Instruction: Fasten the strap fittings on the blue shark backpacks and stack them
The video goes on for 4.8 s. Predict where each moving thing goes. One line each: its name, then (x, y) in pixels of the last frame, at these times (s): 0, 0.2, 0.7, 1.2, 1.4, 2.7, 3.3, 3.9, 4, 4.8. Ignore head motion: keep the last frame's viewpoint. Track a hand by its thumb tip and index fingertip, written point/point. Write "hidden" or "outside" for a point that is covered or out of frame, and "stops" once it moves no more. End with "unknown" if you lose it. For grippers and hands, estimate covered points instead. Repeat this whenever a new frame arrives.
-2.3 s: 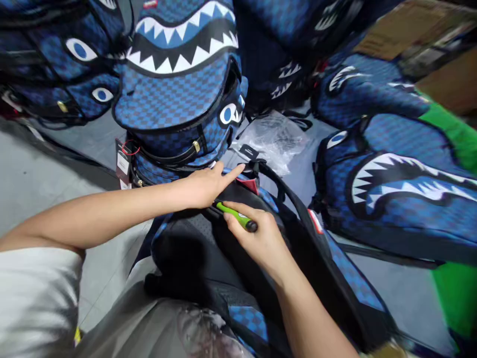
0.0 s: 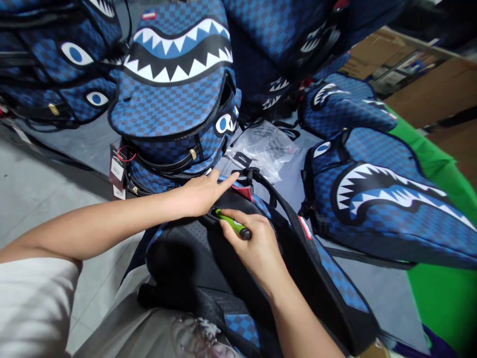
green pen-shaped tool: (233, 224) (233, 223) (233, 224) (265, 234) (361, 192) (261, 157) (275, 174) (323, 228) (310, 222) (231, 215)
blue checkered shark backpack: (242, 274) (242, 274) (240, 273) (237, 275) (236, 265) (234, 223) (271, 270) (254, 305) (242, 297) (229, 276)
left hand: (208, 198)/(236, 174) (208, 198)/(236, 173) (208, 199)/(236, 174) (204, 197)/(236, 173) (205, 197)/(235, 174) (201, 192)/(229, 171) (256, 189)/(254, 164) (256, 214)/(253, 198) (232, 211)/(235, 196) (200, 214)/(196, 188)
right hand: (221, 220)/(216, 213) (222, 220)/(216, 213) (223, 222)/(218, 214) (253, 224)/(244, 214) (328, 187)/(313, 168) (250, 160)/(254, 159) (312, 193)/(292, 183) (294, 215)/(283, 214) (294, 211)/(282, 204) (244, 216)/(231, 218)

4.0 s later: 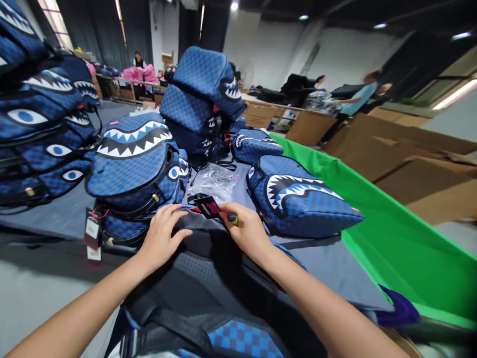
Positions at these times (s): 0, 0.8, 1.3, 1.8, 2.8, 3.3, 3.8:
green pen-shaped tool: (233, 219) (196, 236) (191, 230) (190, 229) (261, 276) (341, 329) outside
blue checkered shark backpack: (209, 293) (201, 286) (215, 278) (215, 280) (216, 280) (273, 261) hidden
left hand: (189, 228)/(189, 217) (171, 242)/(164, 222) (170, 242)/(165, 224) (171, 243)/(165, 223) (172, 237)/(161, 216) (249, 241)/(234, 208) unknown
right hand: (223, 215)/(215, 212) (205, 233)/(197, 239) (193, 231)/(187, 233) (193, 230)/(186, 232) unknown

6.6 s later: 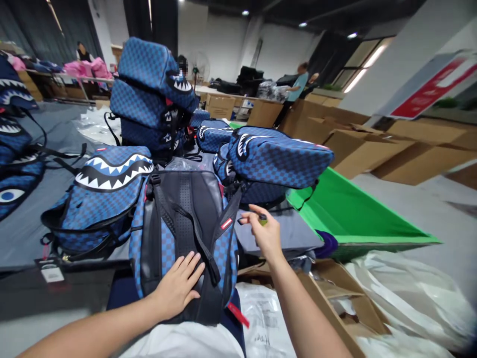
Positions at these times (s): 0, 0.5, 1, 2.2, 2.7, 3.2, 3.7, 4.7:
green pen-shaped tool: (262, 220) (210, 240) (197, 246) (231, 222) (225, 217) (227, 219) (224, 220) (227, 223)
blue checkered shark backpack: (185, 239) (185, 249) (165, 230) (165, 232) (167, 229) (168, 230) (168, 232) (174, 235)
left hand: (197, 290)/(204, 268) (221, 204)/(216, 198) (206, 212)/(193, 211) (200, 219)/(198, 215) (201, 219)/(200, 217) (201, 220)/(200, 216) (201, 220)/(200, 216) (197, 215)/(195, 212)
right hand: (244, 212)/(241, 207) (207, 244)/(204, 227) (198, 257)/(193, 239) (221, 216)/(223, 217) (215, 211)/(215, 216) (214, 213)/(215, 217) (215, 215)/(214, 218) (217, 219)/(216, 218)

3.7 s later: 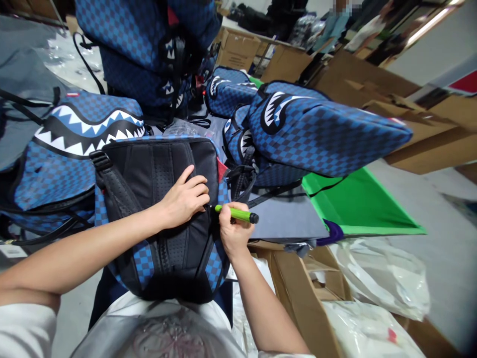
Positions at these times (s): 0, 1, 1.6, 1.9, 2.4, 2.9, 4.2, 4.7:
green pen-shaped tool: (237, 213) (242, 218) (224, 240) (185, 241) (170, 215) (176, 241) (180, 213) (180, 208)
blue checkered shark backpack: (164, 217) (171, 226) (175, 274) (157, 283) (155, 252) (157, 256) (160, 257) (161, 254)
left hand: (206, 206)/(205, 202) (202, 200)/(200, 198) (179, 217)/(175, 210) (154, 207)/(161, 202) (153, 182)/(163, 138) (155, 200)/(169, 146) (164, 198)/(180, 150) (163, 193)/(173, 147)
right hand: (226, 205)/(224, 207) (230, 213)/(227, 210) (217, 236)/(204, 229) (176, 236)/(165, 223) (158, 219)/(152, 204) (162, 241)/(155, 227) (171, 214)/(163, 209) (171, 211)/(163, 207)

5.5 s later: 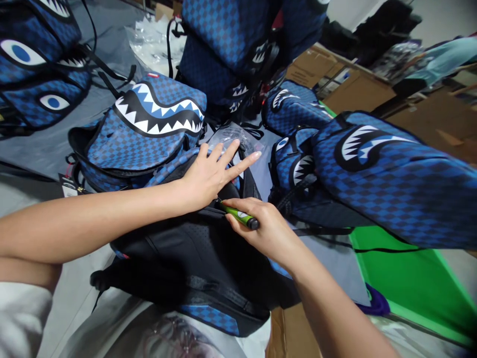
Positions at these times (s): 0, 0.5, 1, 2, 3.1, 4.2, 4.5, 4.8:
green pen-shaped tool: (241, 216) (241, 214) (237, 211) (233, 213) (234, 210) (234, 212) (226, 211) (227, 214)
blue checkered shark backpack: (205, 254) (205, 252) (204, 250) (199, 253) (194, 253) (193, 253) (196, 235) (199, 234)
left hand: (217, 191)/(258, 154) (218, 191)/(251, 149) (219, 186)/(249, 150) (217, 181)/(241, 150) (215, 190)/(244, 151) (217, 178)/(239, 150) (210, 181)/(239, 151) (185, 184)/(224, 146)
right hand: (230, 215)/(220, 206) (229, 213)/(218, 205) (227, 212)/(216, 204) (221, 210)/(214, 201) (220, 207)/(215, 199) (224, 209)/(217, 201) (220, 209)/(216, 204) (219, 212)/(214, 206)

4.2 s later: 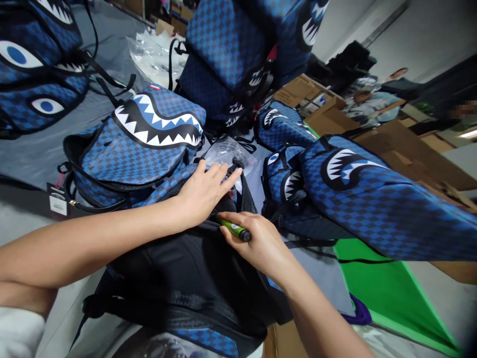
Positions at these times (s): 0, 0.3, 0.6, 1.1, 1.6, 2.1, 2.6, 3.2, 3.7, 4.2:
green pen-shaped tool: (236, 230) (227, 228) (230, 232) (211, 245) (204, 236) (204, 231) (211, 229) (204, 222) (201, 219) (207, 220)
blue checkered shark backpack: (195, 273) (198, 255) (200, 253) (196, 266) (195, 274) (202, 277) (218, 279) (215, 273) (212, 269) (209, 265)
left hand: (219, 195)/(240, 169) (212, 197)/(241, 170) (187, 200)/(226, 164) (182, 195)/(220, 170) (184, 198)/(222, 170) (185, 196)/(217, 172) (180, 203)/(207, 158) (176, 199)/(200, 157) (174, 196)/(198, 157) (175, 193)/(199, 157)
right hand: (226, 226)/(218, 217) (222, 227)/(217, 220) (222, 231)/(216, 224) (206, 247)/(201, 233) (197, 238)/(193, 223) (199, 230)/(194, 216) (200, 228)/(196, 214) (195, 224)/(188, 211) (190, 219)/(184, 206) (196, 219)/(189, 206)

